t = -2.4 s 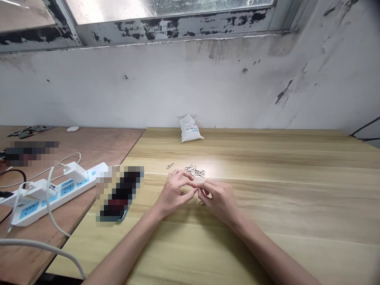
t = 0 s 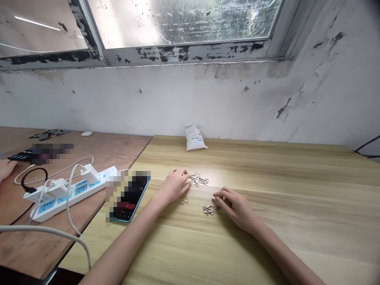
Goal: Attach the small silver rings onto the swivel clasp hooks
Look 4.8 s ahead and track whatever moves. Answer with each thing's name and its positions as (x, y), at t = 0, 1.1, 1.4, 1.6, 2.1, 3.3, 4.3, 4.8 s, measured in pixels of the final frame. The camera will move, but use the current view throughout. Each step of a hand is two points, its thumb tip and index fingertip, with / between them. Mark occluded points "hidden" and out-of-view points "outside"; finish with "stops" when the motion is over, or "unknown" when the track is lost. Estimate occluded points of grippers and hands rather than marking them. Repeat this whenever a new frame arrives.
silver swivel clasp: hidden (197, 186) (198, 185) (198, 186) (197, 185) (197, 190) (194, 196) (195, 198)
left hand: (189, 182)/(191, 180) (196, 184)/(197, 185) (197, 185)/(196, 190) (197, 186)/(197, 189) (194, 185)/(196, 186) (193, 188)/(194, 190) (196, 195)/(195, 200) (191, 195)/(193, 200)
right hand: (217, 198)/(213, 200) (200, 189)/(196, 192) (199, 189)/(197, 191) (199, 190)/(195, 189) (199, 188)/(195, 186) (205, 197)/(198, 201) (199, 200)/(195, 204) (194, 205)/(194, 212)

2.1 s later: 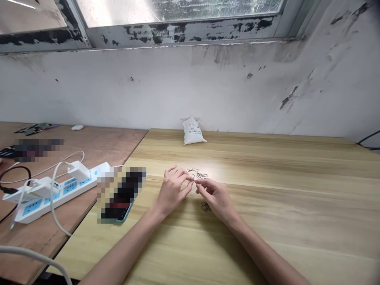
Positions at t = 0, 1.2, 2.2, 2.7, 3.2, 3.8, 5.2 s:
silver swivel clasp: (195, 182) (195, 188) (192, 194) (193, 196) (195, 199) stops
left hand: (192, 182)/(194, 182) (191, 185)/(192, 188) (194, 193)/(193, 198) (189, 192)/(191, 197) (183, 191)/(183, 194) (188, 178)/(188, 181) (198, 187)/(200, 186)
right hand: (198, 186)/(193, 183) (203, 194)/(196, 198) (197, 198)/(193, 202) (192, 203)/(192, 210) (203, 194)/(202, 201) (207, 188)/(202, 189) (198, 189)/(197, 192)

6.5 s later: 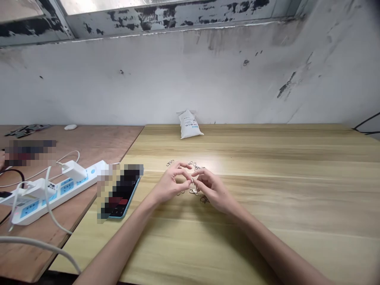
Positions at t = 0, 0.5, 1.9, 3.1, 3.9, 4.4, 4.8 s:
left hand: (191, 181)/(191, 185) (190, 179)/(192, 183) (187, 190)/(189, 191) (194, 184)/(198, 178) (191, 181)/(191, 183) (188, 178)/(189, 181) (184, 177)/(188, 174)
right hand: (195, 181)/(191, 179) (202, 175)/(202, 171) (203, 178)/(204, 183) (196, 175)/(195, 181) (197, 175)/(197, 181) (195, 183)/(193, 185) (187, 206)/(187, 208)

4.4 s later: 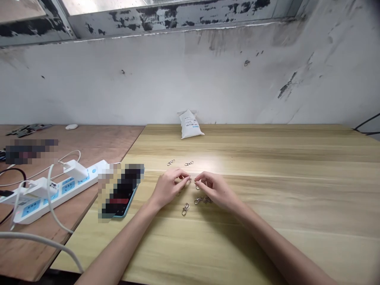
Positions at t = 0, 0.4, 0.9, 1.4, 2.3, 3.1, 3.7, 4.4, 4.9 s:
silver swivel clasp: (185, 209) (184, 211) (192, 184) (195, 186) (194, 182) (194, 181) (197, 185) hidden hidden
right hand: (196, 183)/(194, 185) (188, 206)/(188, 208) (192, 183)/(193, 189) (194, 177)/(192, 188) (196, 180)/(194, 189) (198, 183)/(196, 186) (199, 183)/(198, 186) (196, 185)/(191, 182) (196, 188)/(192, 187)

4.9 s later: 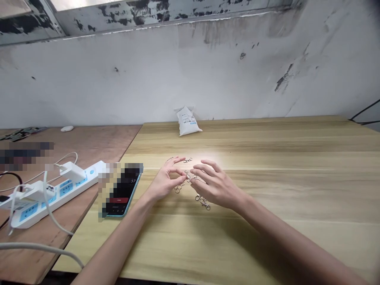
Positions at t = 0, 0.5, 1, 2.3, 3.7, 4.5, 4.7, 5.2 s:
silver swivel clasp: (188, 176) (190, 177) (193, 178) (193, 178) (193, 178) (193, 178) (200, 182) (213, 174)
left hand: (187, 177)/(186, 180) (186, 179)/(187, 183) (172, 180)/(170, 183) (194, 181)/(199, 182) (194, 177)/(196, 179) (181, 175)/(179, 177) (194, 175)/(194, 175) (204, 175)/(204, 177)
right hand: (195, 185)/(191, 184) (197, 176)/(196, 180) (211, 189)/(209, 190) (198, 182)/(198, 187) (199, 181)/(197, 182) (212, 180)/(213, 185) (210, 181)/(212, 185) (207, 181)/(202, 174)

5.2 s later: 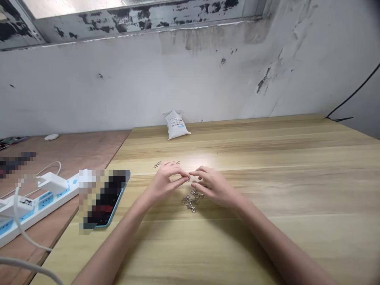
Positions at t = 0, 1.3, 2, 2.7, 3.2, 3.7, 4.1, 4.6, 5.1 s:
silver swivel clasp: (190, 177) (185, 182) (184, 179) (187, 181) (185, 181) (187, 185) hidden hidden hidden
left hand: (189, 178)/(190, 180) (184, 179)/(182, 183) (180, 177)/(180, 180) (185, 181)/(186, 178) (184, 181)/(185, 181) (185, 184)/(186, 187) (166, 169)/(167, 170) (159, 171)/(163, 171) (162, 162)/(162, 165)
right hand: (193, 184)/(188, 177) (190, 183)/(190, 186) (190, 180)/(186, 181) (189, 183)/(187, 188) (189, 185)/(184, 187) (191, 185)/(191, 191) (189, 183)/(187, 189) (198, 179)/(198, 184) (196, 178)/(197, 185)

